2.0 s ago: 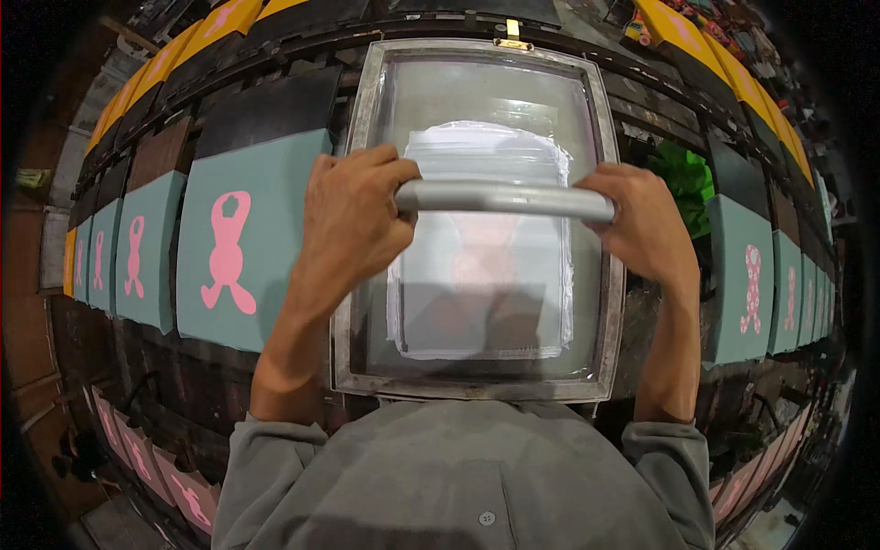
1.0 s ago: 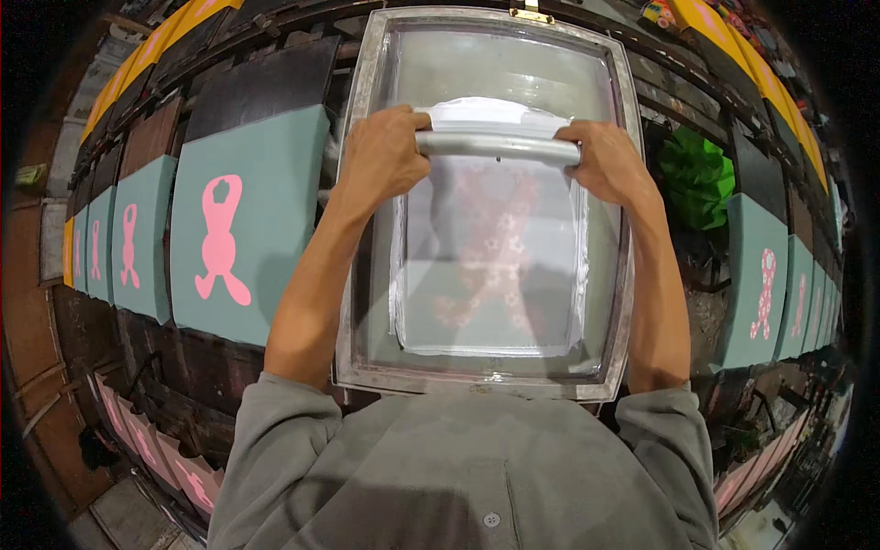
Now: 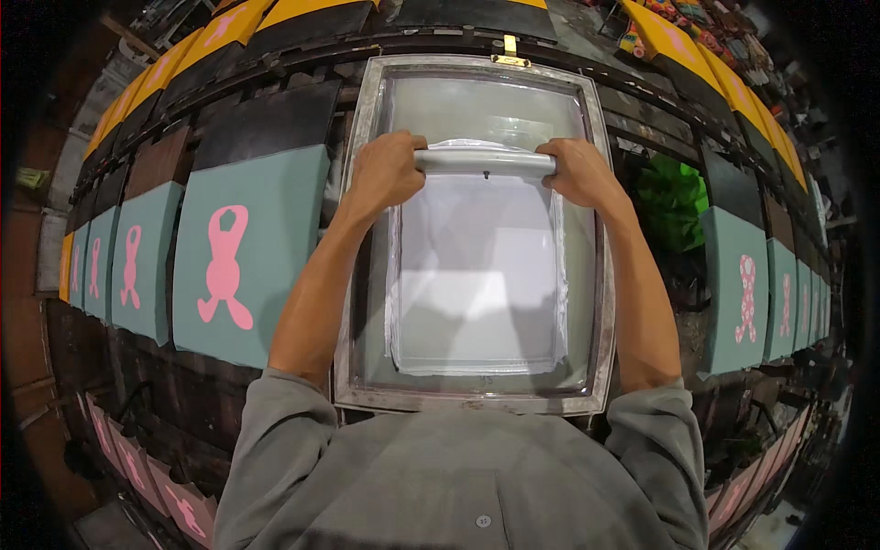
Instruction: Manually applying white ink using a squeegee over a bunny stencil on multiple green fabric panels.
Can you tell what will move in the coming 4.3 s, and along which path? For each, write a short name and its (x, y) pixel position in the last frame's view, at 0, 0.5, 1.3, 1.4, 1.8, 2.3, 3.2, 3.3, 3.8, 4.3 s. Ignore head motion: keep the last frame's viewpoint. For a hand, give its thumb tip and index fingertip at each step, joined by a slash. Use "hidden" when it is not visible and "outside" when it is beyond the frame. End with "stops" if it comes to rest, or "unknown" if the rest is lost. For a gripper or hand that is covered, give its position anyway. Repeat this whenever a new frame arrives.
silver metal squeegee: (485, 164) (483, 240) (480, 383) (484, 378) (562, 273) (631, 230) (405, 228) (353, 228) (283, 192) (327, 197)
metal-framed printing screen: (480, 234) (480, 234) (480, 234) (480, 234) (480, 234) (472, 233) (286, 245) (267, 249) (253, 237) (273, 232)
left hand: (405, 174)/(423, 153) (404, 242)/(413, 230) (402, 395)/(412, 374) (402, 391)/(413, 367) (330, 331)/(313, 313) (325, 329)/(334, 340) (185, 335)/(200, 347) (173, 332)/(188, 344) (159, 304)/(169, 316) (179, 305)/(192, 306)
right hand: (553, 180)/(537, 161) (555, 249)/(543, 230) (557, 390)/(537, 371) (558, 383)/(542, 363) (588, 341)/(593, 328) (607, 294)/(608, 280) (391, 308)/(404, 293) (349, 304)/(359, 292) (285, 263)/(301, 247) (319, 263)/(333, 252)

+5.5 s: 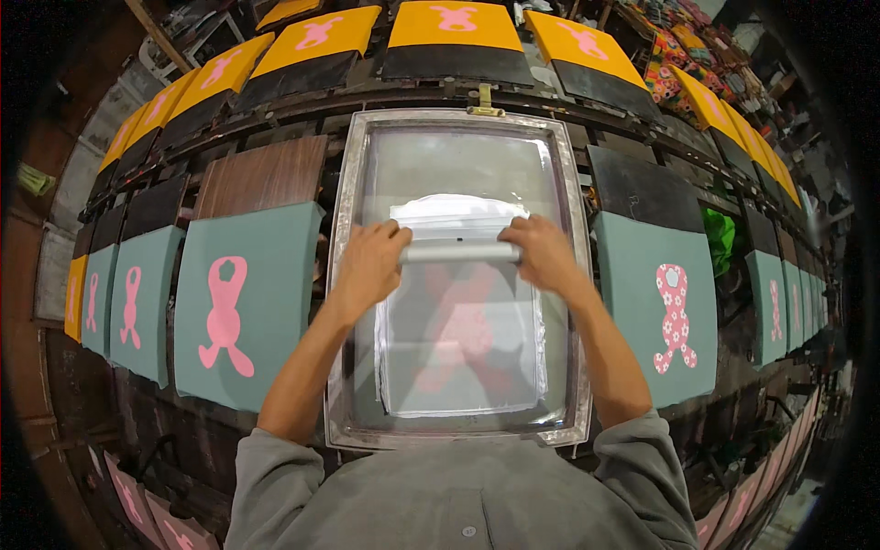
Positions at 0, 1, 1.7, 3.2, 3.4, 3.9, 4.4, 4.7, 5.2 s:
silver metal squeegee: (461, 249) (429, 314) (402, 333) (465, 300) (466, 388) (465, 280) (462, 249) (465, 317) (468, 414)
left hand: (390, 258)/(403, 240) (392, 384)/(388, 364) (416, 414)/(396, 397) (394, 311)/(403, 294) (393, 403)/(402, 385) (387, 297)/(401, 273) (389, 257)/(398, 245) (392, 324)/(398, 310) (394, 428)/(404, 408)
right hand: (515, 265)/(510, 247) (479, 245)/(453, 249) (424, 264)/(398, 280) (538, 304)/(519, 288) (540, 393)/(520, 376) (535, 289)/(525, 269) (534, 255)/(516, 238) (537, 318)/(519, 304) (541, 419)/(521, 400)

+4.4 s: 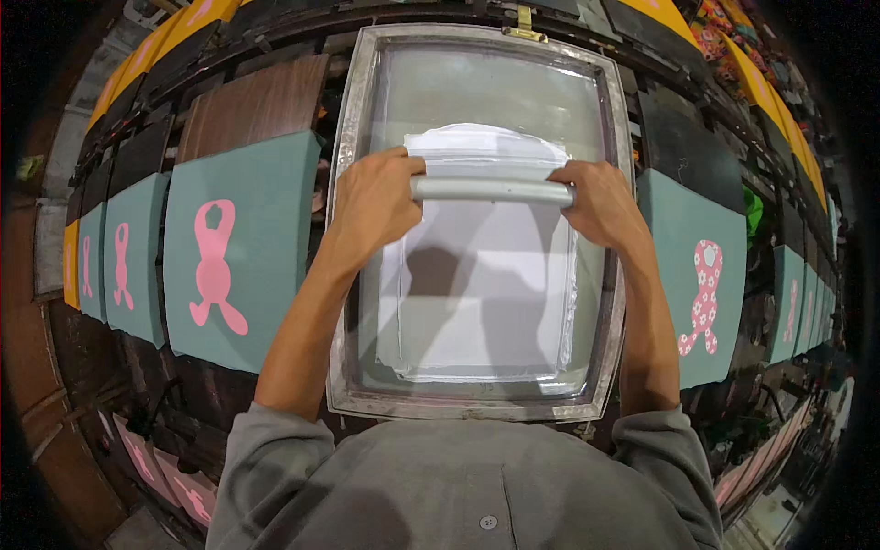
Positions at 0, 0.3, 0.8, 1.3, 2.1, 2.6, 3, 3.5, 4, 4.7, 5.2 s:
silver metal squeegee: (492, 190) (491, 273) (485, 382) (498, 341) (487, 222) (484, 379) (493, 159) (491, 222) (485, 347) (493, 289) (490, 170)
left hand: (403, 195)/(415, 181) (404, 277)/(412, 260) (402, 392)/(414, 373) (398, 349)/(407, 331) (403, 234)/(412, 214) (398, 385)/(410, 367) (405, 176)/(420, 151) (404, 229)/(414, 213) (399, 356)/(413, 334) (404, 298)/(415, 276) (403, 177)/(415, 159)
right hand: (575, 207)/(555, 184) (572, 282)/(553, 262) (560, 392)/(542, 370) (594, 347)/(575, 330) (568, 239)/(552, 215) (565, 384)/(545, 365) (566, 183)/(552, 156) (574, 234)/(556, 213) (567, 356)/(545, 334) (576, 303)/(563, 279) (572, 192)/(554, 165)

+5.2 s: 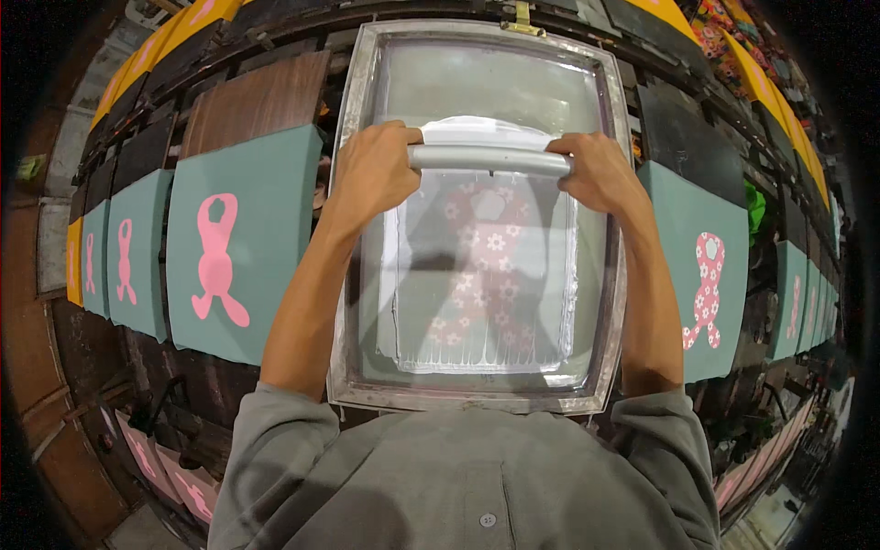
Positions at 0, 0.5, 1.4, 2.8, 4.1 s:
silver metal squeegee: (491, 161) (489, 283) (488, 358) (593, 220) (329, 183)
metal-framed printing screen: (483, 219) (483, 219) (483, 219) (394, 221) (268, 217)
left hand: (405, 168)/(416, 150) (401, 289)/(411, 269) (386, 369)/(399, 342) (242, 333)/(256, 343) (177, 297)/(187, 292)
right hand: (572, 183)/(555, 157) (573, 293)/(553, 274) (562, 376)/(560, 355) (545, 305)/(553, 283) (317, 254)/(334, 238)

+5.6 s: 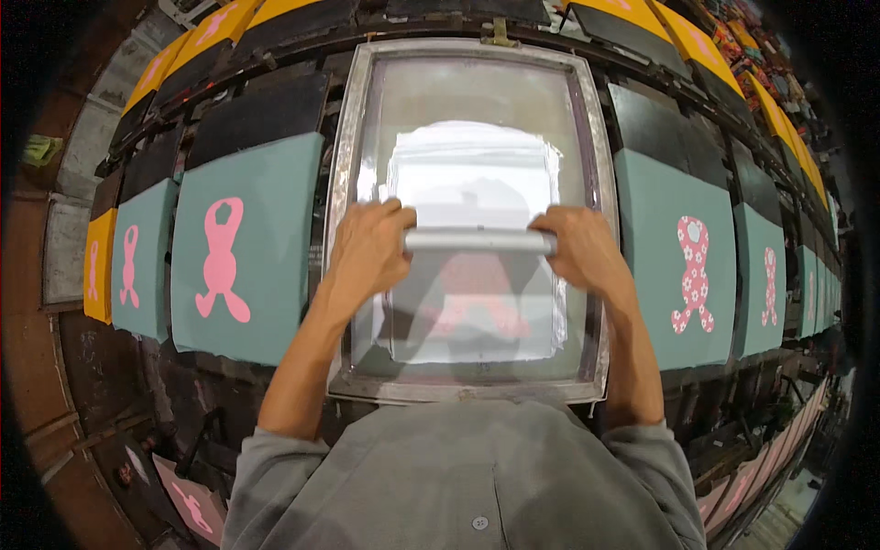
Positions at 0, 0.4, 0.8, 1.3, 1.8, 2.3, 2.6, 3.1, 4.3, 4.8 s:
silver metal squeegee: (480, 239) (481, 361) (478, 157) (481, 212) (479, 330) (481, 371) (485, 292) (474, 168) (483, 259) (477, 165)
left hand: (395, 248)/(403, 232) (396, 370)/(406, 350) (399, 170)/(409, 153) (398, 218)/(406, 205) (394, 346)/(404, 322) (395, 385)/(404, 365) (387, 308)/(394, 289) (395, 181)/(406, 162) (397, 273)/(405, 249) (396, 174)/(405, 161)
right hand: (553, 253)/(537, 232) (561, 363)/(542, 344) (542, 176)/(538, 155) (558, 218)/(540, 201) (558, 334)/(538, 315) (562, 372)/(540, 354) (580, 300)/(561, 278) (542, 182)/(530, 164) (561, 270)/(548, 250) (548, 182)/(535, 162)

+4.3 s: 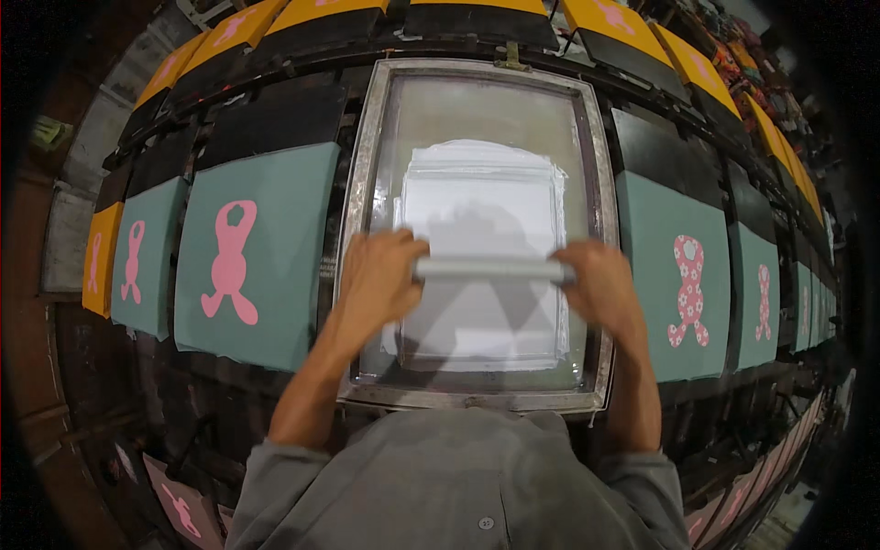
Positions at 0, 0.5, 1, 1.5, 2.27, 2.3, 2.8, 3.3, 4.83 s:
silver metal squeegee: (492, 269) (488, 181) (488, 294) (487, 372) (489, 203) (489, 211) (487, 325) (486, 378) (408, 210)
metal-framed printing screen: (481, 235) (481, 235) (481, 235) (481, 235) (481, 235) (481, 235) (481, 235) (481, 235) (344, 247)
left hand: (410, 281)/(419, 258) (412, 186)/(421, 174) (405, 302)/(417, 284) (404, 388)/(414, 365) (412, 202)/(419, 191) (412, 211)/(418, 200) (403, 336)/(415, 315) (400, 389)/(414, 370) (216, 382)/(235, 377)
right hand: (565, 283)/(554, 263) (554, 200)/(543, 181) (565, 303)/(546, 284) (559, 375)/(544, 361) (556, 216)/(544, 195) (556, 224)/(544, 204) (562, 332)/(546, 314) (556, 384)/(544, 365) (442, 312)/(451, 297)

